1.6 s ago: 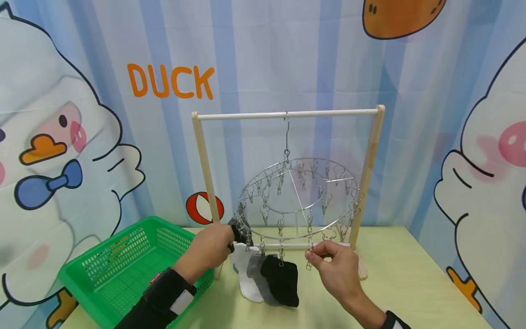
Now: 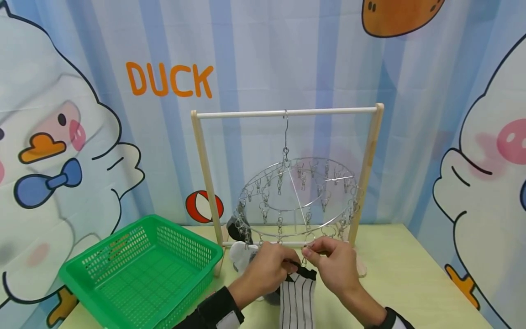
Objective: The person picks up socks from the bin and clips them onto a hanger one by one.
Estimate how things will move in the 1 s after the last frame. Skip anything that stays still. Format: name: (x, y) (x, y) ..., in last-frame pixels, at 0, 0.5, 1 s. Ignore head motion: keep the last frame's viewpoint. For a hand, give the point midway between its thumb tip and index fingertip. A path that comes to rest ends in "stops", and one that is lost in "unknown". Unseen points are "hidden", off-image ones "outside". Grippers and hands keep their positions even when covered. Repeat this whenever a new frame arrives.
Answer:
white sock with black stripes: (298, 302) (304, 293) (307, 292)
left hand: (296, 259) (299, 254) (297, 248)

